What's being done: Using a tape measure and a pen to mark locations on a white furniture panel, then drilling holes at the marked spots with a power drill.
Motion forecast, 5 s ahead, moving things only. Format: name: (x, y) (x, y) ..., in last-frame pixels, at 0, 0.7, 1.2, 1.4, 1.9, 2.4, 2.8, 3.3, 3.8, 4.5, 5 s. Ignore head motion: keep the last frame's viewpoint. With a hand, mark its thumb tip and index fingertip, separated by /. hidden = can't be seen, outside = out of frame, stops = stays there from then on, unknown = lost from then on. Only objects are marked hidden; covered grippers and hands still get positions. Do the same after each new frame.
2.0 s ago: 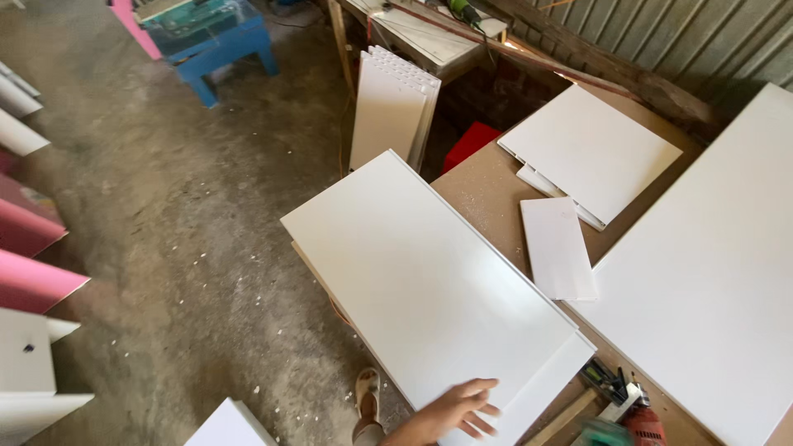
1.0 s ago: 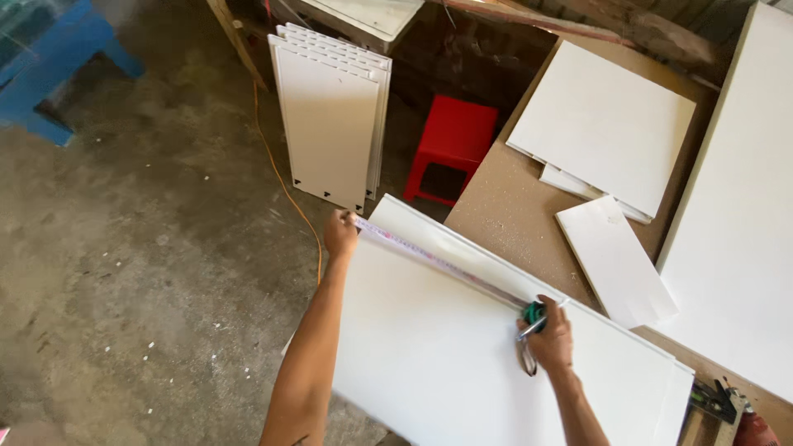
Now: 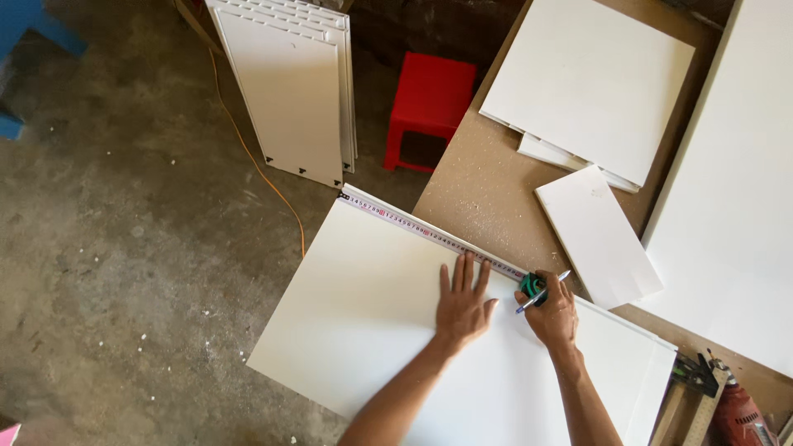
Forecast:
blue ballpoint pen: (543, 292) (506, 272) (463, 249) (461, 249) (461, 250) (459, 251) (473, 254) (470, 259) (477, 244) (470, 243) (464, 244)
left hand: (497, 305)/(489, 268) (494, 307)/(486, 276) (487, 306)/(480, 280) (484, 309)/(477, 282) (434, 324)/(429, 296) (491, 312)/(485, 280) (494, 309)/(487, 276) (498, 317)/(494, 282) (493, 309)/(493, 280) (496, 306)/(485, 284) (481, 302)/(475, 279)
right hand: (517, 301)/(538, 280) (498, 257)/(478, 239) (439, 243)/(437, 244) (441, 243)/(436, 244) (439, 246)/(435, 245) (438, 248)/(434, 247) (447, 241)/(442, 241) (461, 254)/(473, 237) (463, 253)/(465, 246) (446, 241)/(439, 240) (447, 241)/(441, 242)

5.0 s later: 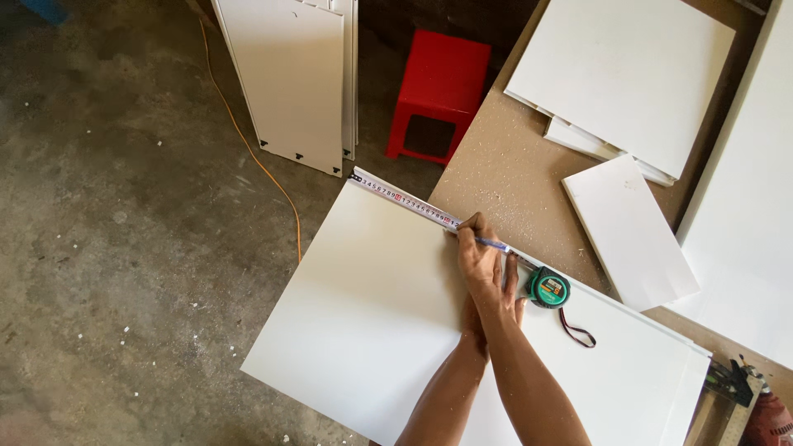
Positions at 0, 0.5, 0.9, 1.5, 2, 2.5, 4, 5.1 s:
green and black tape measure: (549, 287) (549, 287) (549, 287) (550, 283) (520, 239) (466, 217) (476, 211) (480, 212)
blue ballpoint pen: (486, 240) (483, 240) (481, 238) (535, 270) (498, 242) (451, 228) (466, 227) (498, 247)
left hand: (497, 303)/(490, 278) (488, 304)/(485, 279) (493, 306)/(493, 281) (501, 323)/(498, 288) (333, 409)/(323, 392) (336, 420)/(334, 419) (433, 254)/(426, 254) (434, 256)/(427, 253)
right hand: (466, 236)/(459, 237) (461, 236)/(456, 234) (458, 235)/(452, 238) (522, 278)/(530, 270) (489, 249)/(480, 239) (450, 242)/(437, 219) (456, 242)/(448, 214) (475, 244)/(470, 244)

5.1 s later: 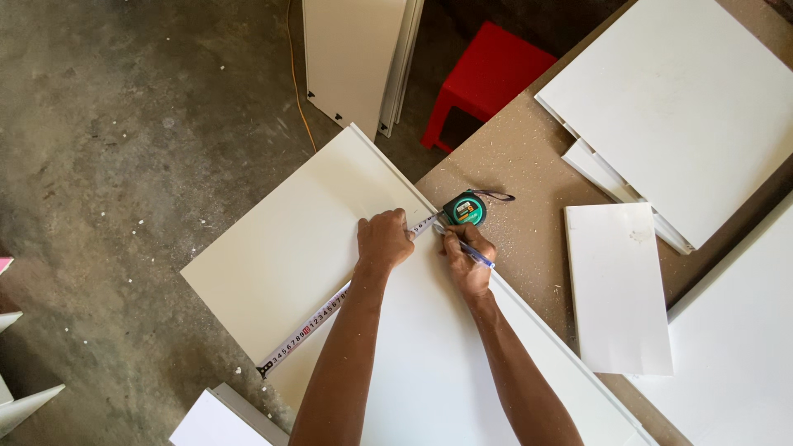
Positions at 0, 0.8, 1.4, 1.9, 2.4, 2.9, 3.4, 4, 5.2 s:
green and black tape measure: (465, 209) (466, 209) (465, 209) (468, 204) (468, 204) (468, 205) (459, 214) (505, 249) (497, 242)
blue ballpoint pen: (470, 250) (468, 252) (468, 250) (476, 231) (470, 227) (469, 226) (484, 222) (521, 260) (531, 319)
left hand: (408, 240)/(404, 235) (407, 239)/(404, 236) (408, 239)/(404, 234) (411, 240)/(407, 237) (412, 238)/(407, 234) (412, 238)/(406, 234) (410, 237)/(405, 233) (451, 285)/(444, 281) (451, 280)/(442, 277)
right hand: (448, 239)/(443, 237) (450, 240)/(445, 238) (450, 240)/(445, 238) (452, 230)/(446, 227) (448, 231)/(442, 229) (446, 231)/(442, 228) (462, 205)/(462, 194) (491, 271)/(507, 245) (499, 291)/(501, 293)

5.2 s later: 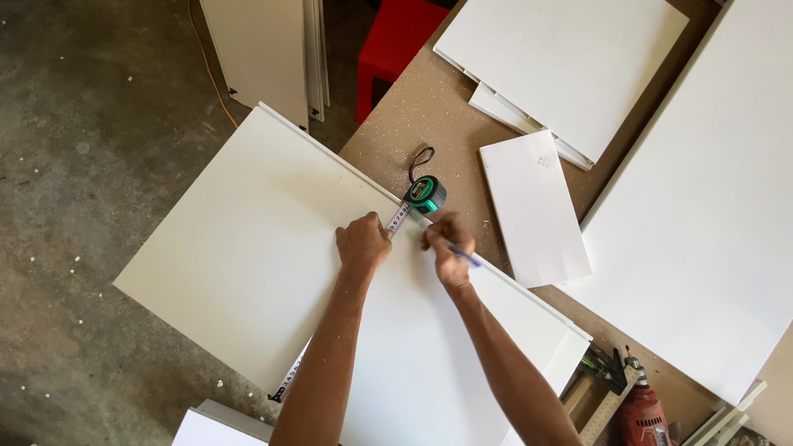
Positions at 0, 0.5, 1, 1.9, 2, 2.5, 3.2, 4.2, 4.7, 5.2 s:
green and black tape measure: (424, 193) (427, 196) (428, 194) (426, 194) (427, 195) (426, 194) (426, 195) (381, 267) (391, 282) (373, 281)
blue ballpoint pen: (460, 253) (443, 235) (443, 233) (442, 234) (441, 235) (441, 234) (479, 241) (617, 233) (524, 255) (473, 218)
small white rectangular panel: (534, 208) (534, 208) (534, 208) (534, 208) (534, 208) (534, 208) (534, 208) (557, 188) (489, 186) (459, 157)
left hand: (388, 237)/(380, 237) (388, 236)/(383, 237) (390, 235)/(381, 234) (389, 236)/(380, 235) (390, 235)/(379, 234) (387, 235)/(381, 235) (387, 234)/(379, 233) (333, 289)/(342, 273) (375, 285)/(381, 279) (336, 292)/(355, 276)
right hand: (428, 235)/(430, 236) (418, 227)/(415, 225) (416, 225)/(412, 225) (417, 229)/(412, 227) (416, 227)/(412, 225) (416, 228)/(413, 225) (446, 230)/(442, 225) (578, 212)/(571, 222) (493, 238)/(493, 240) (450, 207)/(464, 199)

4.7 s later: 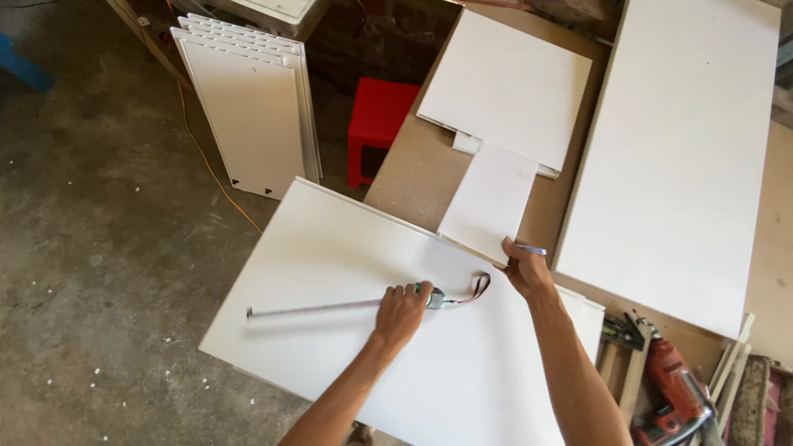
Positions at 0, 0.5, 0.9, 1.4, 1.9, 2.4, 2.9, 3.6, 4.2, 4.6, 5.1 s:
green and black tape measure: (430, 297) (414, 300) stops
blue ballpoint pen: (529, 249) (480, 233) (456, 223) (451, 221) (450, 217) (447, 218) (438, 210) stops
small white rectangular panel: (488, 203) (457, 189) (435, 181) (430, 178) stops
left hand: (419, 302)/(422, 296) (387, 316)/(399, 300) (385, 325)/(403, 300) (396, 213)/(382, 221) (391, 216)/(387, 216) (391, 217)/(387, 210) stops
right hand: (502, 242)/(502, 244) (461, 228)/(469, 221) (435, 225)/(444, 219) (432, 229)/(440, 225) (432, 228)/(439, 221) stops

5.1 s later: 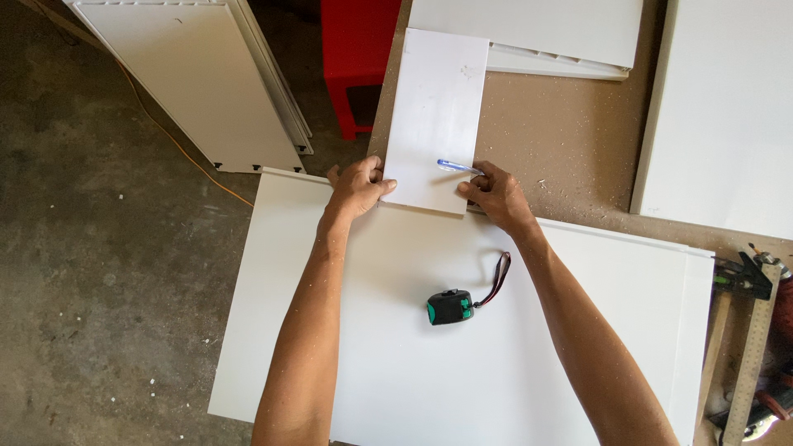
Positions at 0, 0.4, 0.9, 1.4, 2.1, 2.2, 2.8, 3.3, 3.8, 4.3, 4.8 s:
blue ballpoint pen: (458, 167) (516, 176) (455, 213) (427, 214) (418, 218) (420, 218) (433, 219) (439, 220) (420, 217) (456, 215) (449, 218)
right hand: (459, 189)/(465, 171) (489, 167)/(509, 167) (421, 216)/(419, 215) (407, 217)/(410, 219) (399, 220)/(402, 220) (400, 221)/(404, 218) (418, 219)/(421, 223) (422, 216)/(424, 223) (399, 218)/(403, 220) (430, 213)/(430, 220) (428, 215)/(428, 222)

